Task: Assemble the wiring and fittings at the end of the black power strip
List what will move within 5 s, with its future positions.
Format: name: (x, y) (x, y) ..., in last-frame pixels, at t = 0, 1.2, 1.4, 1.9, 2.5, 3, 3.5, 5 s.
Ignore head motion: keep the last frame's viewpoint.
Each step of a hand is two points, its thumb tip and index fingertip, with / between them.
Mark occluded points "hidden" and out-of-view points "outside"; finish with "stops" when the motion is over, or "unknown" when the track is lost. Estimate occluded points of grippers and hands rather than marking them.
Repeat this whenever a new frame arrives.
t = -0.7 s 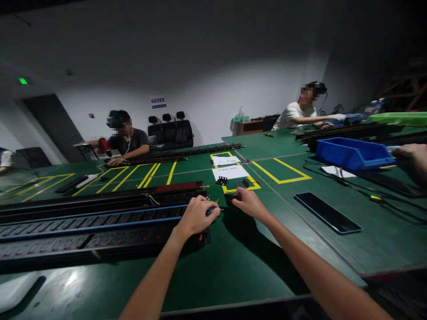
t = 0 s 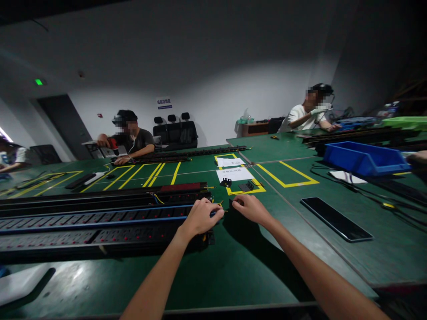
small black terminal block: (231, 204) (229, 205) (227, 205) (227, 208) (225, 207) stops
right hand: (235, 203)/(234, 207) (231, 203)/(235, 212) (230, 203)/(236, 213) (230, 205)/(237, 216) (229, 207)/(234, 216) (228, 207)/(232, 215) (225, 207)/(229, 215) (224, 206)/(228, 215)

